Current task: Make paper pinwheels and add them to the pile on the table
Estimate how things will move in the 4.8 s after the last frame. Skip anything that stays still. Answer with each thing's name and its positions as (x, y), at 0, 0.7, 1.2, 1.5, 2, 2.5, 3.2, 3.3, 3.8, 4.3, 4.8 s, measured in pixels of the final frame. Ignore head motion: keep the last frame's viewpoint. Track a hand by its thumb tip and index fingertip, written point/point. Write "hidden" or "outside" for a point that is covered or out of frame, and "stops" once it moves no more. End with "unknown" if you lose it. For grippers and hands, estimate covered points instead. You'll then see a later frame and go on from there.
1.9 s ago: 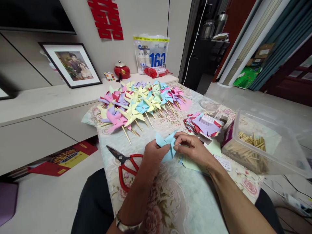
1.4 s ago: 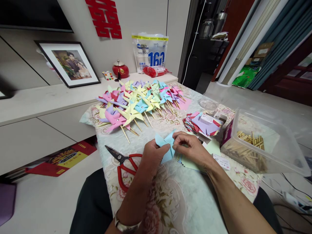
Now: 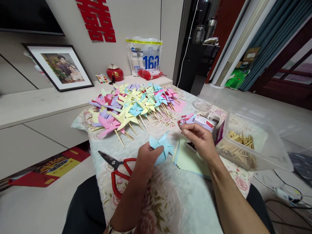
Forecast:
light blue paper pinwheel: (161, 147) (161, 140) (164, 134) (167, 135) (166, 136) (167, 137) (167, 136) (168, 136) (169, 137) stops
left hand: (166, 146)/(163, 147) (163, 139)/(160, 139) (168, 134)/(164, 133) (169, 135)/(167, 135) (170, 136)/(167, 135) (171, 137)/(169, 135) (171, 137)/(169, 135) (172, 137)/(169, 134) (176, 138)/(173, 135) (175, 139)/(172, 139) (176, 139)/(172, 140)
right hand: (183, 132)/(182, 131) (197, 143)/(194, 148) (199, 142)/(193, 144) (198, 142)/(193, 145) (196, 142)/(193, 144) (186, 141)/(185, 144) (179, 136)/(178, 140) (179, 135)/(178, 140) (176, 137)/(175, 141) (176, 136)/(176, 141) (177, 137)/(178, 142)

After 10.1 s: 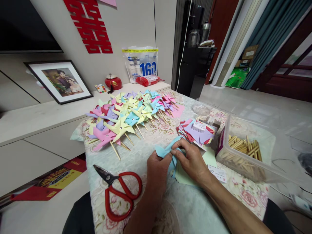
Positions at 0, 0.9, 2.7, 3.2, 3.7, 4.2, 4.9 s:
light blue paper pinwheel: (168, 150) (172, 149) (161, 147) (169, 154) (169, 149) (171, 149) (180, 173)
wooden stick: hidden hidden hidden (165, 145) (147, 145) (150, 143) (155, 148)
left hand: (175, 151)/(171, 147) (178, 150)/(174, 145) (164, 147)/(161, 147) (171, 155)/(171, 152) (171, 150)/(169, 147) (173, 152)/(169, 145) (147, 143)/(162, 142)

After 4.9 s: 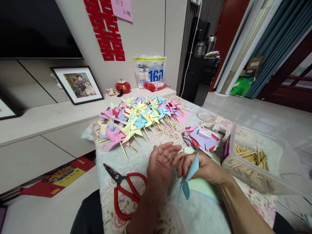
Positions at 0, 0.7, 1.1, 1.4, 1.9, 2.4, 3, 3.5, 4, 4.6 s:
light blue paper pinwheel: (189, 175) (181, 188) (190, 177) (188, 157) (191, 158) (192, 160) (187, 161) (187, 161) (187, 162) (189, 160)
wooden stick: (163, 151) (168, 155) (169, 146) (175, 148) (181, 151) (182, 152) stops
left hand: (156, 145)/(171, 145) (169, 147)/(169, 146) (172, 149)/(170, 142) (177, 151)/(175, 146) (182, 155)/(182, 150) (183, 155)/(182, 150) (180, 155)/(180, 152) (179, 156)/(180, 153) stops
right hand: (185, 180)/(185, 179) (176, 188)/(174, 192) (186, 181)/(185, 181) (187, 156)/(185, 157) (189, 151)/(185, 155) (190, 152)/(185, 156) (189, 153)/(183, 158) (188, 154)/(182, 158) stops

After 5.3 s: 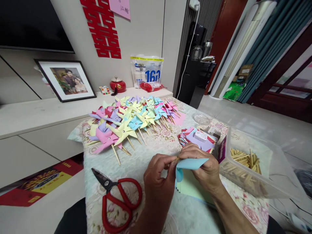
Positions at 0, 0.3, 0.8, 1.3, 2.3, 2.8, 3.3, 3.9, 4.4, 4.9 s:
light blue paper pinwheel: (187, 165) (185, 164) (185, 164) (175, 152) (175, 154) (176, 159) (180, 160) (165, 147) (164, 146) (153, 147)
wooden stick: (177, 159) (178, 159) hidden hidden (173, 176) hidden hidden (168, 179) (165, 175) (168, 162)
silver thumbtack: hidden hidden hidden (175, 151) (175, 154) hidden hidden (165, 146) (164, 145) (152, 146)
left hand: (175, 161)/(178, 160) (172, 165)/(178, 160) (172, 170)/(180, 161) (177, 161)/(176, 161) (176, 164)/(174, 163) (174, 167)/(178, 158) (178, 169)/(180, 160) (173, 157)/(168, 153) (170, 156)/(165, 155) (164, 152)/(160, 148)
right hand: (185, 161)/(179, 159) (184, 159)/(179, 157) (186, 156)/(181, 160) (186, 149)/(183, 139) (187, 150)/(180, 143) (180, 153)/(180, 151) (180, 153)/(182, 153) (178, 154)/(175, 148) (180, 152)/(176, 152) (167, 171)/(173, 177)

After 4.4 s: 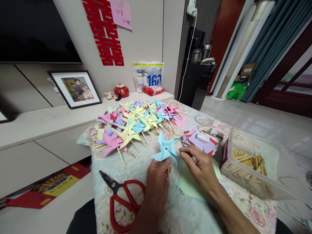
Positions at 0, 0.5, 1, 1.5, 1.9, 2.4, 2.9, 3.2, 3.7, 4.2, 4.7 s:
light blue paper pinwheel: (166, 148) (156, 149) (164, 141) (160, 146) (160, 144) (159, 146) (168, 133) (160, 112) (167, 110) stops
wooden stick: (168, 176) (170, 164) (176, 153) (174, 157) (173, 155) (173, 158) (179, 148) (170, 127) (174, 120) (176, 117) (175, 119)
silver thumbtack: (166, 148) (155, 148) (164, 140) (159, 146) (160, 144) (159, 146) (168, 132) (160, 112) hidden hidden hidden
left hand: (172, 158)/(168, 157) (167, 154)/(163, 151) (162, 153)/(158, 147) (162, 154)/(157, 151) (165, 157)/(158, 155) (162, 155)/(158, 155) (164, 160)/(164, 154) (165, 162)/(167, 156) (166, 164)/(170, 157) stops
right hand: (182, 154)/(178, 154) (171, 172)/(176, 178) (179, 158)/(183, 169) (178, 163)/(182, 174) (176, 161)/(181, 172) (175, 163)/(180, 174) (181, 155)/(179, 161) (175, 133)/(175, 134) unknown

